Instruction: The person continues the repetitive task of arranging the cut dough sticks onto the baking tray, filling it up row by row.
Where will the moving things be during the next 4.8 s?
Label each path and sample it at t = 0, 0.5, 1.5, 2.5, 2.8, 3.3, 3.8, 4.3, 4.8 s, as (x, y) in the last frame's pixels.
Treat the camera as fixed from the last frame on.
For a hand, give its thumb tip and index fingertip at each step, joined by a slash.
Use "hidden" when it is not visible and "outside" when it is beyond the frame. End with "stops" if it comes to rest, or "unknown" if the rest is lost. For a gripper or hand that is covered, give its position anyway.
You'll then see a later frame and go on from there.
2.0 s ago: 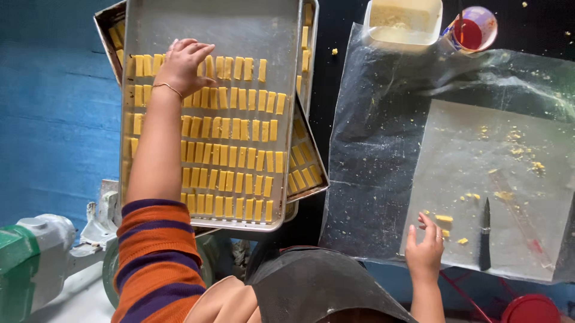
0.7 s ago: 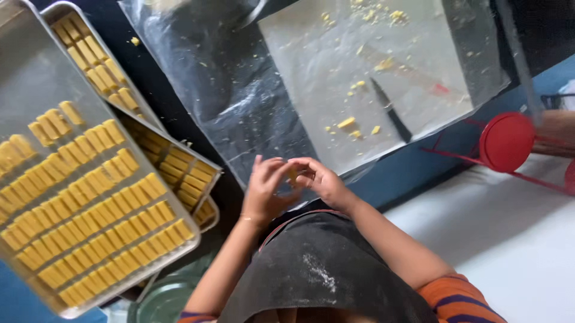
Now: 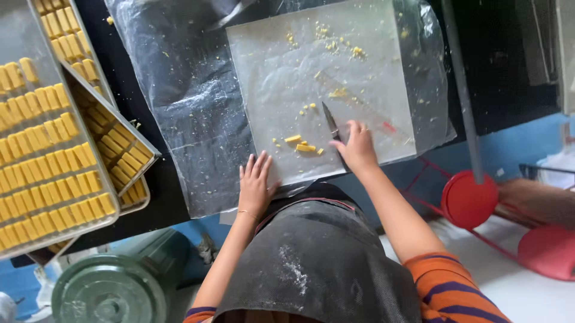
black-handled knife: (335, 135) (420, 89) (423, 100) stops
clear plastic ruler: (362, 108) (362, 108) (441, 60) (449, 79) stops
left hand: (279, 183)/(272, 158) (286, 188)/(269, 159) (287, 186)/(268, 159) (287, 97)/(284, 74) (285, 97)/(283, 74) (298, 98)/(306, 79) (329, 83)/(348, 71) (329, 79)/(350, 71) (307, 74)/(343, 56)
right hand: (332, 143)/(348, 123) (420, 103)/(428, 94) (441, 99)/(443, 90) (324, 44)/(321, 27) (296, 83)/(289, 73) (344, 102)/(342, 85) (337, 107)/(336, 90) (305, 129)/(298, 128) (314, 153)/(310, 140)

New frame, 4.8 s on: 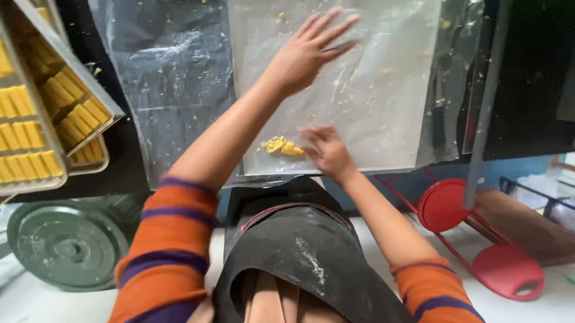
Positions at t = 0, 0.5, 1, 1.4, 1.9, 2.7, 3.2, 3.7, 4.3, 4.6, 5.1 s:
yellow dough pieces: (287, 148) (263, 150) (265, 148) (266, 146) (267, 144) (256, 162) (253, 164) (257, 166) (257, 168) (254, 167) (253, 160)
short yellow dough stick: (275, 144) (258, 145) hidden hidden hidden hidden hidden hidden hidden hidden hidden
left hand: (312, 51)/(361, 39) (271, 177)/(244, 137) (269, 174)/(242, 138) (273, 176)/(242, 138) (273, 175)/(242, 138) (264, 177)/(235, 140) (254, 173)/(248, 164) (251, 172)/(253, 165) (254, 173)/(256, 170) (251, 167)/(244, 154) (251, 168)/(245, 156)
right hand: (301, 147)/(299, 131) (267, 162)/(262, 141) (257, 178)/(254, 169) (271, 156)/(260, 155) (283, 164)/(267, 157) (260, 170)/(252, 164) (261, 170)/(257, 171) (265, 170)/(259, 164) (259, 172)/(257, 171) (257, 167)/(256, 160) (254, 167)/(254, 166)

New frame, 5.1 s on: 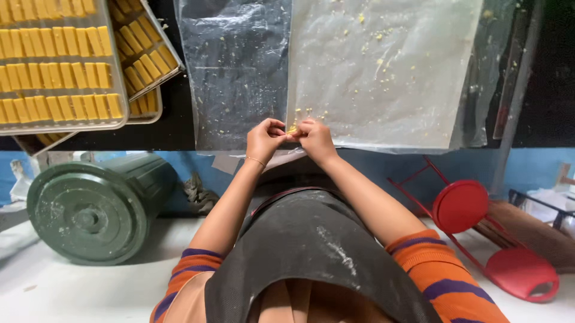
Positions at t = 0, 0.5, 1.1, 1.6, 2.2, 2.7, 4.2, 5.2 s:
yellow dough pieces: (292, 130) (296, 134) (299, 134) (297, 134) (291, 134) hidden (304, 136) (304, 137)
left hand: (289, 138)/(284, 126) (293, 140)/(283, 127) (295, 139)/(280, 129) (303, 139)/(279, 128) (297, 137)/(280, 127) (303, 145)/(302, 105) (303, 154)/(302, 133) (314, 173)/(309, 136)
right hand: (292, 137)/(293, 136) (303, 138)/(306, 132) (315, 123)/(313, 121) (305, 107)/(299, 104) (294, 129)/(291, 123) (298, 137)/(290, 134) (316, 138)/(305, 132) (388, 132)/(385, 133)

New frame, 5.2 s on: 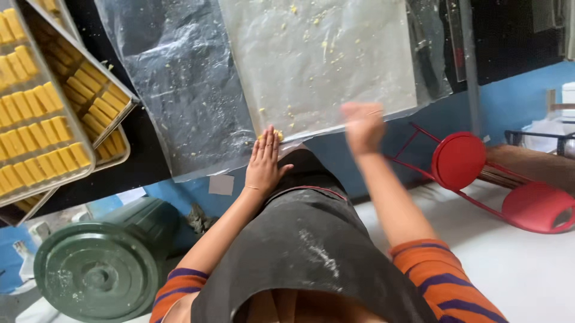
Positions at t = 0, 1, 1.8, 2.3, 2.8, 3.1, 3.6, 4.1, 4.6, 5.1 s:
clear plastic ruler: (456, 36) outside (311, 131) (311, 131) (309, 131) (309, 131) (309, 131) (310, 131) (313, 131) (335, 124)
left hand: (293, 168)/(277, 135) (290, 172)/(278, 149) (287, 166)/(278, 154) (285, 162)/(269, 147) (285, 162)/(271, 146) (285, 161)/(278, 144) (286, 155)/(277, 140) (274, 132)/(271, 134) (276, 134)/(267, 133) (272, 135)/(265, 133)
right hand: (350, 108)/(347, 110) (464, 36)/(461, 35) (328, 130)/(320, 126) (327, 126)/(320, 124) (326, 124)/(318, 121) (325, 125)/(318, 121) (325, 124)/(318, 121) (325, 124)/(318, 122) (325, 124)/(319, 122) (356, 113)/(347, 109)

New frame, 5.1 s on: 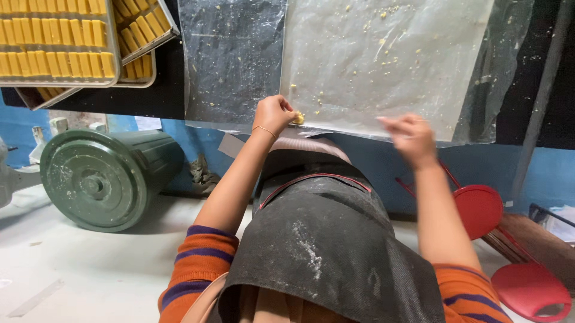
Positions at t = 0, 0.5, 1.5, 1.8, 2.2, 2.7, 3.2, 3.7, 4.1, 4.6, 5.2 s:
clear plastic ruler: (361, 129) (412, 76) (401, 69) stops
yellow dough pieces: (296, 118) (290, 116) (287, 115) (274, 112) (276, 113) hidden hidden hidden (284, 113) stops
left hand: (296, 117)/(289, 113) (285, 120)/(272, 114) (286, 126)/(274, 119) (282, 123)/(268, 107) (288, 121)/(266, 109) (290, 118)/(274, 106) (292, 120)/(277, 107) (289, 121)/(280, 111) (280, 123)/(263, 112) (317, 119)/(283, 110) (319, 120)/(284, 112)
right hand: (388, 126)/(380, 119) (394, 92)/(391, 93) (289, 115)/(281, 108) (285, 114)/(275, 120) (291, 113)/(277, 119) (288, 118)/(284, 121) (287, 120)/(281, 121) (286, 115)/(281, 117) (298, 95)/(282, 95) (310, 120)/(288, 107) (316, 119)/(285, 110)

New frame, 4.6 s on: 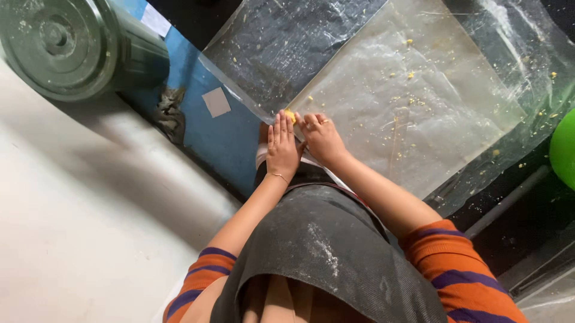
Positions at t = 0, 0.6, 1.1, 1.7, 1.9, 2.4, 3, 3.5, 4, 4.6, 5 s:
clear plastic ruler: (396, 155) (396, 155) (396, 155) (396, 155) (396, 155) (396, 155) (396, 155) (396, 155) (396, 155) (389, 142) (351, 109)
left hand: (309, 143)/(289, 116) (310, 145)/(289, 118) (301, 139)/(285, 115) (307, 87)/(282, 67) (306, 87)/(282, 66) (303, 88)/(291, 64) (305, 87)/(288, 64) (305, 89)/(289, 65) (305, 85)/(289, 63) (287, 119)/(284, 108) (291, 123)/(288, 106)
right hand: (304, 140)/(295, 117) (310, 143)/(291, 117) (324, 133)/(313, 103) (332, 116)/(345, 95) (331, 116)/(343, 94) (296, 136)/(308, 111) (294, 129)/(298, 113) (296, 121)/(302, 111) (316, 125)/(319, 113) (368, 127)/(364, 123) (321, 127)/(312, 130)

